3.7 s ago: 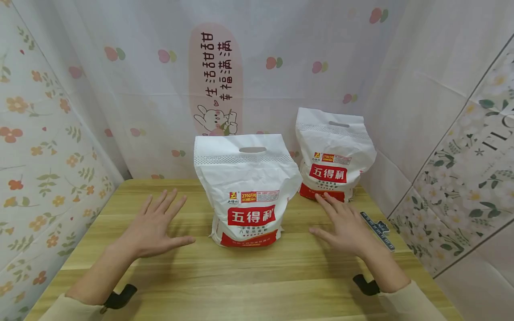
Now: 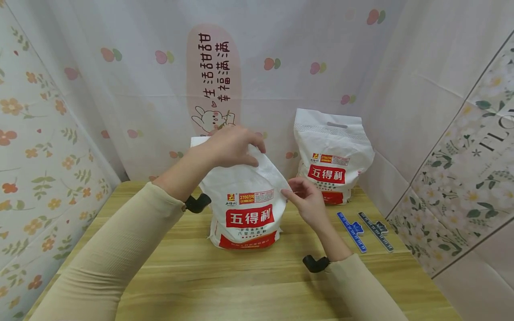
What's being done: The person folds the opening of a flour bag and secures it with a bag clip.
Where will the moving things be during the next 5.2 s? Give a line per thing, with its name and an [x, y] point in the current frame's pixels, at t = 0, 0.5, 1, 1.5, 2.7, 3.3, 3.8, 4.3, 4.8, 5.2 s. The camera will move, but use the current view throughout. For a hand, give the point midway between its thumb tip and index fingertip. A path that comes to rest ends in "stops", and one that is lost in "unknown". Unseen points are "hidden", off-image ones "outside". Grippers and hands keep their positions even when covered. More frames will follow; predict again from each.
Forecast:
left hand: [264, 159] [262, 161] [255, 165] [260, 162] [268, 168] [271, 169] [269, 171] [263, 167] [259, 167] [256, 168]
right hand: [288, 187] [288, 187] [288, 193] [286, 187] [281, 184] [278, 180] [281, 182] [284, 186] [287, 191] [286, 192]

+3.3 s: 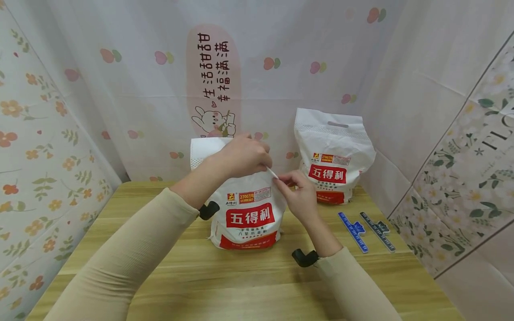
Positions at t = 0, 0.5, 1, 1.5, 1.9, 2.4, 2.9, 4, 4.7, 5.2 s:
bright blue bag clip: [354, 231] [354, 231] [354, 231] [354, 231] [354, 231] [354, 231] [354, 231] [353, 232] [350, 232] [348, 222]
left hand: [271, 169] [269, 171] [263, 167] [259, 167] stops
right hand: [279, 180] [281, 183] [284, 186] [287, 191] [287, 193] [287, 193] [315, 198] [364, 228] [361, 230] [359, 215]

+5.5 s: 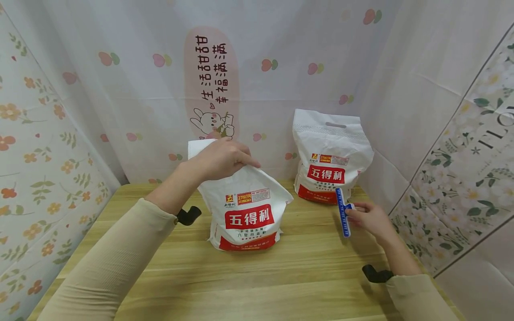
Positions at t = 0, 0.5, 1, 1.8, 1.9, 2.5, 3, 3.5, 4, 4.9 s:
bright blue bag clip: [343, 211] [335, 195] [334, 180] [324, 174] [323, 174] [306, 175] [291, 180] [280, 183] [274, 182] [267, 177]
right hand: [353, 207] [344, 192] [345, 178] [337, 174] [337, 174] [318, 174] [302, 179] [291, 182] [284, 181] [278, 178]

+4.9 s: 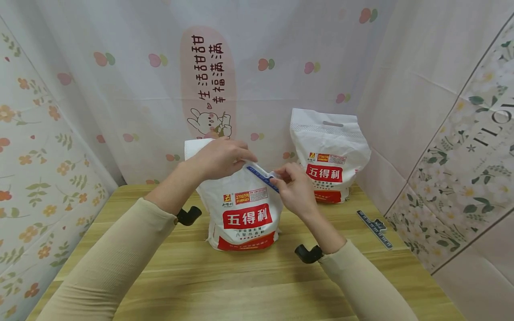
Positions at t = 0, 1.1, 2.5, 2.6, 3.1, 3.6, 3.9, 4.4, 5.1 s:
left hand: [253, 164] [259, 160] [249, 148] [242, 147] [230, 142] [194, 142] [196, 156] [202, 176] [202, 175]
right hand: [275, 177] [290, 196] stops

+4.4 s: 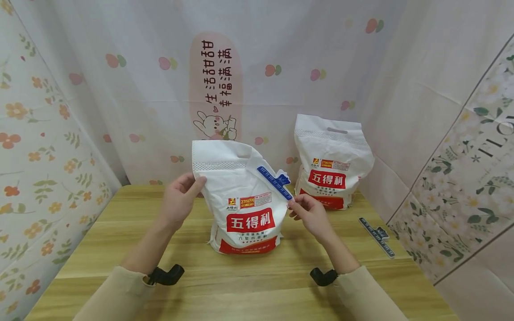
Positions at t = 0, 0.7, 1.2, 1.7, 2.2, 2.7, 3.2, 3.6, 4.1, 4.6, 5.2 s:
white and red flour bag: [244, 198] [244, 198] [244, 198] [244, 197] [244, 198] [244, 198] [244, 197] [244, 197] [237, 196] [224, 191] [210, 186]
bright blue bag clip: [276, 182] [276, 182] [276, 182] [276, 182] [276, 182] [277, 183] [277, 182] [277, 181] [269, 178] [256, 172] [241, 166]
left hand: [208, 178] [207, 177] [206, 179] [206, 180] [215, 191] [238, 215] [237, 218] [237, 218] [230, 215] [219, 210] [206, 203]
right hand: [293, 202] [294, 202] [295, 201] [295, 201] [290, 202] [272, 212] [271, 214] [272, 215] [265, 211] [254, 206] [243, 196]

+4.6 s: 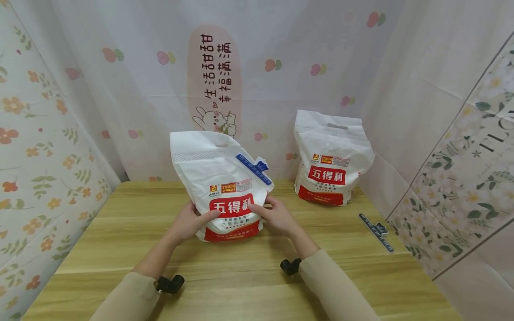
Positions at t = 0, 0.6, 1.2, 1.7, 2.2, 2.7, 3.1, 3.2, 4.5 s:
white and red flour bag: [224, 187] [210, 182] [197, 176] [188, 171] [181, 167] [177, 164] stops
bright blue bag clip: [255, 169] [240, 162] [227, 156] [216, 151] [208, 146] [203, 144] stops
left hand: [219, 206] [206, 200] [193, 193] [184, 188] [177, 182] [173, 179] [171, 179] [171, 179] [187, 196]
right hand: [254, 202] [243, 192] [231, 186] [220, 181] [215, 177] [212, 175] [210, 174] [211, 173] [249, 186]

